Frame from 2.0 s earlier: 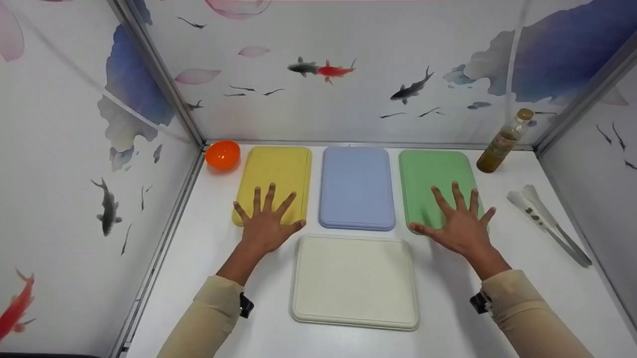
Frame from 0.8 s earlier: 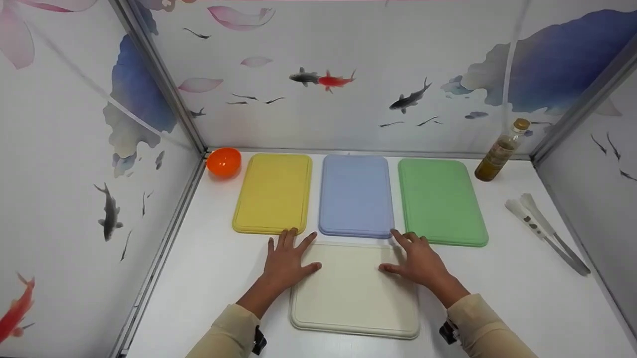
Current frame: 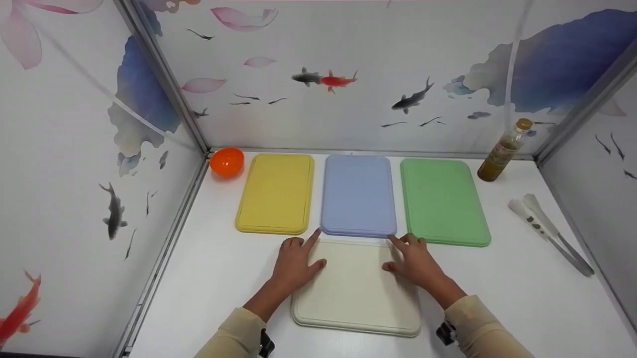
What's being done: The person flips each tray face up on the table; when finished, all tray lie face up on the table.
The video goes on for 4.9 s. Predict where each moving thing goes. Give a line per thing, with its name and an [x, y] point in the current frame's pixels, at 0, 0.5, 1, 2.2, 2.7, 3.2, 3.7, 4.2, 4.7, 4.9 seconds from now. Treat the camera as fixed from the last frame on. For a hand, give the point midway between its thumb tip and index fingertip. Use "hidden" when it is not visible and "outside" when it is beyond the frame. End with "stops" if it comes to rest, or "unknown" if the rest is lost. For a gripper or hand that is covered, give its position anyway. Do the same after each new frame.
cream tray: [356, 285] [356, 284] [349, 271] [348, 253] [353, 249] [359, 248] [367, 248] [373, 249] [377, 251] [378, 251]
left hand: [326, 245] [320, 238] [311, 218] [330, 190] [347, 183] [360, 183] [371, 190] [377, 194] [382, 212] [381, 220]
right hand: [389, 251] [392, 248] [387, 243] [376, 239] [369, 237] [369, 231] [374, 189] [372, 185] [377, 186] [378, 186]

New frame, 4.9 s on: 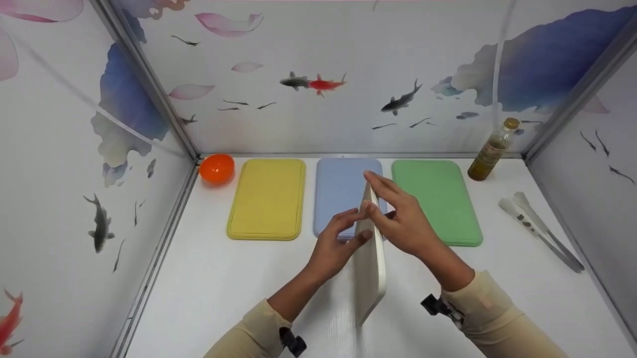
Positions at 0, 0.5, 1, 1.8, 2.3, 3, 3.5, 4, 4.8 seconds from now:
cream tray: [370, 256] [372, 255] [376, 253] [374, 250] [370, 250] [365, 255] [362, 259] [356, 274] [355, 286]
left hand: [373, 223] [371, 238] [370, 239] [361, 229] [355, 230] [347, 231] [342, 232] [341, 248] [343, 268]
right hand: [369, 190] [373, 191] [387, 188] [406, 184] [402, 188] [401, 208] [405, 220] [401, 239] [399, 255]

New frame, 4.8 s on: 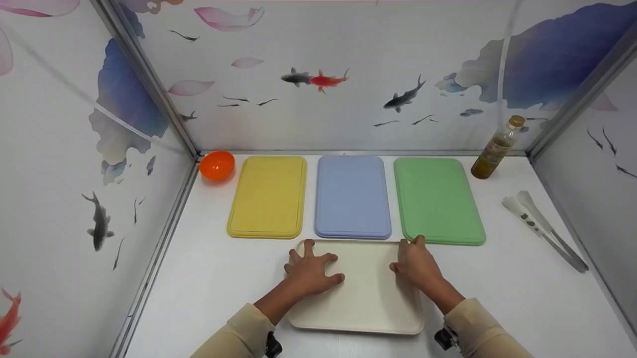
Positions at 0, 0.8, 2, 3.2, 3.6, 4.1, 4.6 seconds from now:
yellow tray: [268, 196] [268, 196] [268, 196] [266, 195] [264, 191] [265, 180] [261, 177]
left hand: [344, 267] [344, 269] [283, 218] [250, 210] [247, 203] [247, 191] [251, 191]
right hand: [401, 254] [402, 255] [331, 225] [295, 228] [293, 228] [292, 228] [286, 229]

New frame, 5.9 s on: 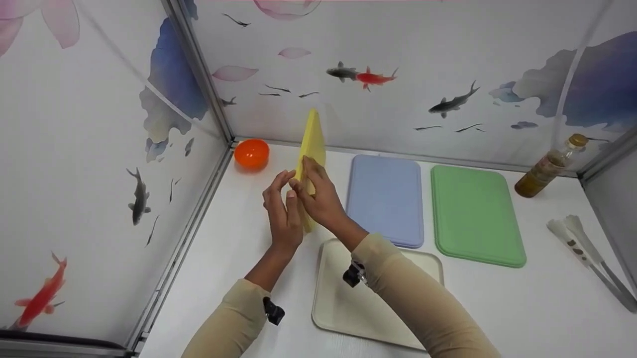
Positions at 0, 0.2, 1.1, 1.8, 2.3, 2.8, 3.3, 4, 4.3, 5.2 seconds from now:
yellow tray: [311, 167] [313, 167] [318, 169] [317, 166] [312, 164] [308, 165] [301, 177] [298, 186] stops
left hand: [296, 183] [292, 179] [317, 202] [319, 197] [315, 194] [305, 195] [282, 190] [277, 192] stops
right hand: [303, 171] [304, 171] [312, 174] [323, 171] [320, 171] [316, 190] [322, 201] [321, 213] stops

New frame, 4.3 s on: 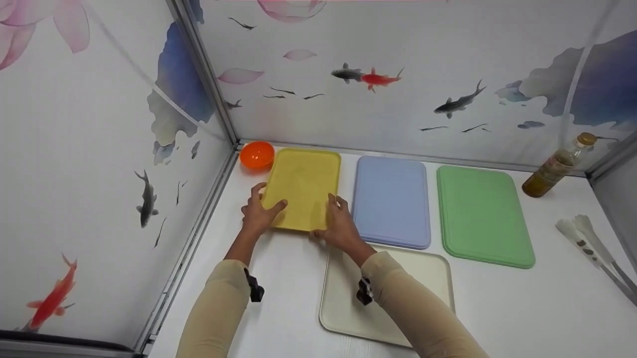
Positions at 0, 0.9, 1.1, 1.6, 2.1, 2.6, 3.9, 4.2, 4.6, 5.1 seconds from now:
light blue tray: [391, 201] [391, 201] [391, 201] [391, 201] [391, 201] [393, 201] [389, 193] [384, 186] [384, 177] [387, 173]
left hand: [281, 194] [282, 197] [285, 199] [310, 191] [354, 197] [370, 210] [365, 203] [364, 198] [366, 191] [377, 189]
right hand: [326, 214] [322, 215] [323, 215] [339, 204] [385, 204] [417, 218] [413, 219] [406, 214] [402, 211] [398, 208]

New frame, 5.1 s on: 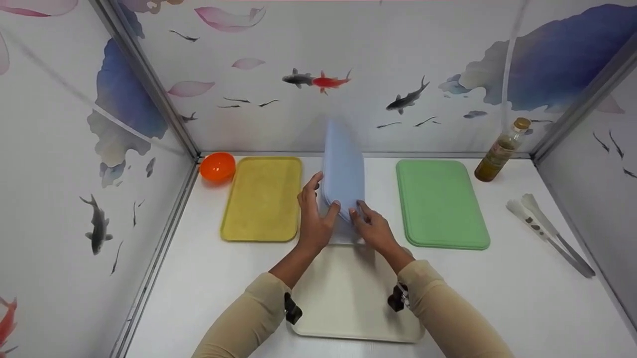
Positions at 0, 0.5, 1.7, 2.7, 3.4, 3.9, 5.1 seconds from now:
light blue tray: [343, 172] [345, 170] [355, 173] [363, 173] [360, 169] [354, 162] [347, 181]
left hand: [334, 189] [346, 187] [348, 182] [366, 203] [364, 200] [360, 197] [345, 207]
right hand: [359, 205] [359, 203] [354, 172] [368, 173] [376, 169] [377, 165] [372, 205]

